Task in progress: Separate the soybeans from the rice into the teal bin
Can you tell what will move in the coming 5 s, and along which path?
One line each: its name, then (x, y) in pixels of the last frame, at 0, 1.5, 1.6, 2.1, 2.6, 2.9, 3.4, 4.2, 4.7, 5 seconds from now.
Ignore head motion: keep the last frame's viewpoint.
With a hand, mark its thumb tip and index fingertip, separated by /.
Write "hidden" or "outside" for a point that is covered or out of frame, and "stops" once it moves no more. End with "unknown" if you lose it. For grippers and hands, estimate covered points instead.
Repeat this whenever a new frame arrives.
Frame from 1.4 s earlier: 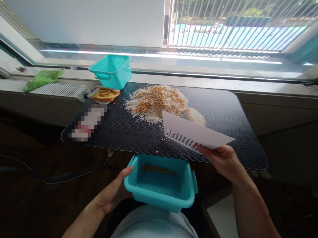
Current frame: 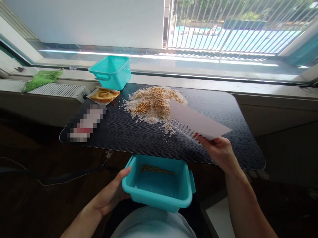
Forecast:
teal plastic bin with soybeans: (158, 183) (159, 183) (159, 183) (159, 183) (154, 181) (152, 182) (152, 182) (162, 185) (166, 186) (166, 187)
white slotted card: (196, 124) (194, 128) (193, 129) (187, 134) (156, 141) (156, 148) (173, 132) (202, 123) (203, 137) (197, 146)
left hand: (130, 165)/(141, 166) (130, 164)/(142, 166) (130, 164)/(142, 167) (129, 165)/(142, 167) (124, 166)/(137, 168) (123, 167)/(137, 168) (126, 164)/(136, 167) (134, 165)/(145, 167) (138, 166)/(149, 169) (138, 166)/(149, 168)
right hand: (196, 136)/(195, 134) (195, 141)/(194, 141) (195, 142)/(193, 142) (192, 145)/(189, 145) (166, 149)/(162, 148) (167, 156)/(162, 157) (178, 145)/(173, 140) (201, 135)/(198, 136) (204, 150)/(201, 144) (200, 158)/(195, 153)

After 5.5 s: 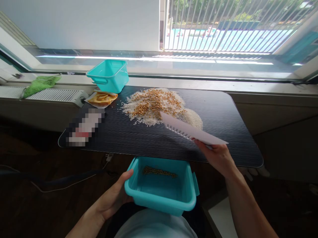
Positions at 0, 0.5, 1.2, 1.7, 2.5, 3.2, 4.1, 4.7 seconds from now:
teal plastic bin with soybeans: (161, 185) (161, 186) (160, 184) (155, 184) (154, 184) (159, 183) (164, 183) (163, 183)
white slotted card: (190, 131) (196, 123) (193, 127) (165, 144) (169, 141) (183, 116) (181, 121) (182, 119)
left hand: (133, 168)/(144, 169) (134, 168)/(143, 168) (131, 167)/(142, 168) (124, 169)/(139, 170) (120, 171)/(138, 171) (130, 165)/(144, 168) (135, 166)/(147, 168) (134, 166)/(146, 166)
right hand: (196, 141)/(192, 139) (199, 133)/(198, 133) (195, 136)/(192, 134) (174, 150)/(170, 150) (174, 153)/(171, 147) (189, 127)/(186, 126) (186, 130)/(183, 128) (187, 131)/(185, 129)

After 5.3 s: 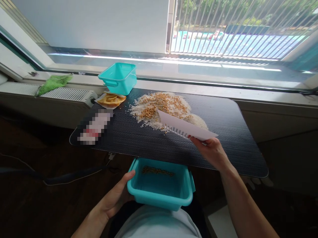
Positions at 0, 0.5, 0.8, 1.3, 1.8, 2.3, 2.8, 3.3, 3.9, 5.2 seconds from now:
white slotted card: (184, 128) (184, 129) (188, 134) (185, 134) (180, 132) (172, 142) (199, 125) (197, 129) (195, 151) (198, 130)
right hand: (190, 138)/(187, 136) (190, 139)/(187, 137) (193, 145)/(191, 142) (190, 147)/(186, 143) (187, 142)/(184, 141) (183, 150)/(178, 149) (201, 137)/(200, 137) (201, 140)/(199, 138) (200, 162)/(195, 158) (201, 142)/(197, 139)

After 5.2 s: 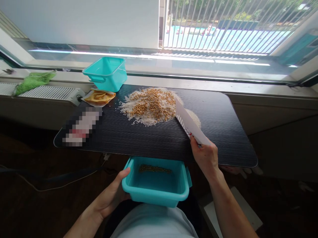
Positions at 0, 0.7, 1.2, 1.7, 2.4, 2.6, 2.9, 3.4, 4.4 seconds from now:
teal plastic bin with soybeans: (156, 181) (157, 181) (157, 181) (146, 179) (149, 178) (151, 179) (151, 179) (152, 178) (144, 177)
white slotted card: (190, 124) (192, 124) (179, 125) (157, 131) (178, 118) (177, 117) (176, 119) (173, 122) (158, 145)
left hand: (130, 165)/(139, 165) (132, 166)/(140, 165) (130, 166)/(140, 165) (119, 166)/(130, 166) (121, 167)/(132, 165) (123, 167)/(134, 166) (124, 166)/(135, 165) (124, 165)/(135, 165) (114, 166)/(129, 167)
right hand: (193, 136)/(190, 133) (192, 137)/(190, 134) (183, 138)/(180, 135) (167, 140)/(162, 137) (182, 131)/(180, 130) (181, 129)/(180, 130) (180, 130)/(179, 130) (179, 133)/(177, 132) (161, 149)/(159, 150)

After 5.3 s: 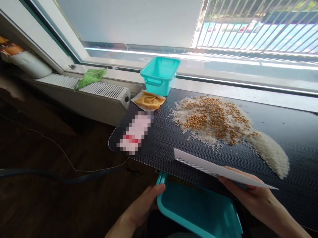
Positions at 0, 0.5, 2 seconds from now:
teal plastic bin with soybeans: (198, 210) (197, 201) (254, 236)
left hand: (163, 183)/(174, 189) (165, 181)/(174, 186) (197, 217)/(202, 193)

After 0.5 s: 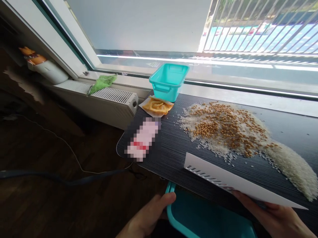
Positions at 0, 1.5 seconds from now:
teal plastic bin with soybeans: (209, 218) outside
left hand: (173, 192)/(182, 198) outside/(215, 211)

